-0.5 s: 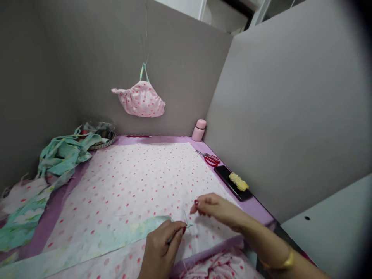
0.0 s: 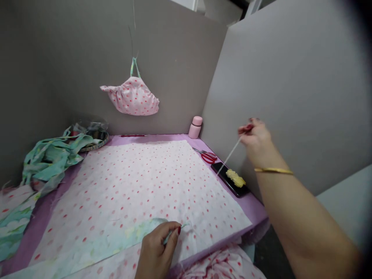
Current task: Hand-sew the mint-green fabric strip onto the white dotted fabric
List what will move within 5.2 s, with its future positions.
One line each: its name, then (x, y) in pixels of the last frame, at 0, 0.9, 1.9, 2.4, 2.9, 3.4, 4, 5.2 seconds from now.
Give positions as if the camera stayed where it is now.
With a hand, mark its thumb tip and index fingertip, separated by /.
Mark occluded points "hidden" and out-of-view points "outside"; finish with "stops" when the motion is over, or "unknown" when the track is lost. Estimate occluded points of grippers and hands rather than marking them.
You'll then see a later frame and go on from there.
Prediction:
sewing needle with white thread: (193, 184) (200, 156) (195, 207) (190, 195) (197, 182) (188, 226) (190, 226) (184, 227)

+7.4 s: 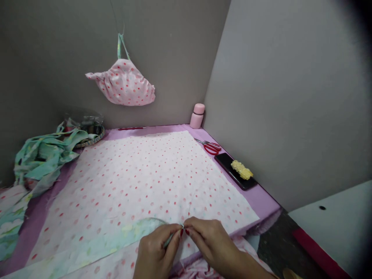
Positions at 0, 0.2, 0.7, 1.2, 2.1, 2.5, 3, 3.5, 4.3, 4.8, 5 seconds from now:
left hand: (176, 232)/(184, 229) (177, 232)/(184, 229) (176, 230)/(183, 228) (176, 230)/(183, 227) (179, 232)/(186, 230) (179, 228)/(184, 231) (178, 226)/(182, 233) (179, 231)/(184, 237) (178, 226)/(181, 233) (180, 232)/(184, 235) (180, 232)/(187, 228)
right hand: (190, 230)/(183, 235) (191, 229)/(181, 226) (192, 230)/(178, 227) (192, 228)/(180, 213) (189, 229)/(179, 229) (190, 228)/(185, 232) (190, 228)/(179, 231) (189, 229)/(181, 235) (192, 229)/(179, 229) (189, 230)/(181, 233) (190, 229)/(181, 228)

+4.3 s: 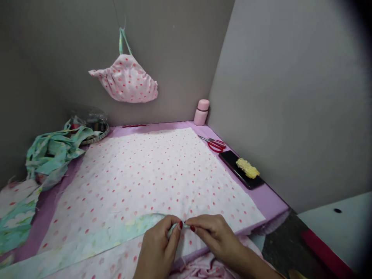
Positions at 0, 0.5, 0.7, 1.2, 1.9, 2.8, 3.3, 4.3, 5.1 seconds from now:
mint-green fabric strip: (108, 236) (108, 238) (108, 238) (109, 236) (108, 236) (106, 239) (115, 234) (96, 245) (92, 245)
sewing needle with white thread: (185, 224) (185, 226) (185, 224) (186, 222) (184, 224) (178, 215) (165, 212) hidden (178, 222)
left hand: (179, 223)/(183, 230) (181, 229)/(186, 232) (182, 230)/(188, 226) (180, 225)/(185, 227) (178, 225)/(182, 229) (179, 220)/(184, 222) (173, 218)/(175, 224) (173, 229)/(171, 236) (166, 217)/(162, 223)
right hand: (194, 227)/(181, 227) (191, 228)/(183, 230) (192, 226)/(183, 225) (193, 226)/(183, 228) (192, 227)/(184, 234) (181, 218)/(179, 206) (181, 217)/(179, 204) unknown

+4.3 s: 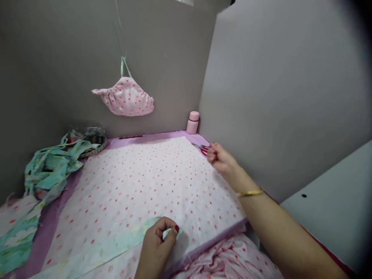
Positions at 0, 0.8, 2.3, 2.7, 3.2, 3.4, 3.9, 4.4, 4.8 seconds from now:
sewing needle with white thread: hidden (182, 218) (172, 216) (186, 181) (179, 202) (188, 164) (176, 218) (181, 193) (191, 205)
left hand: (178, 226)/(176, 233) (170, 216)/(167, 223) (173, 216)/(173, 223) (176, 218)/(173, 227) (178, 223)/(174, 229) (178, 225)/(175, 232) (177, 222)/(175, 229) (178, 221)/(175, 229) (177, 218)/(177, 228)

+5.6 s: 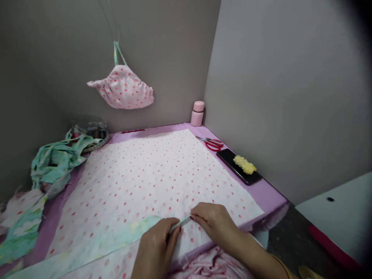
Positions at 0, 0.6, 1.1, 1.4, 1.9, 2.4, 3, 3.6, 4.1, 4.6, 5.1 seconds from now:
mint-green fabric strip: (105, 242) (107, 234) (116, 230) (109, 230) (112, 229) (112, 230) (113, 228) (112, 230) (115, 228) (117, 227) (123, 227)
right hand: (193, 216)/(192, 222) (201, 210)/(199, 218) (202, 211)/(198, 218) (202, 211)/(198, 218) (201, 210)/(197, 215) (202, 211)/(197, 216) (201, 210)/(197, 215) (202, 211)/(197, 216) (202, 211)/(198, 217) (202, 211)/(197, 217) (201, 213)/(198, 220)

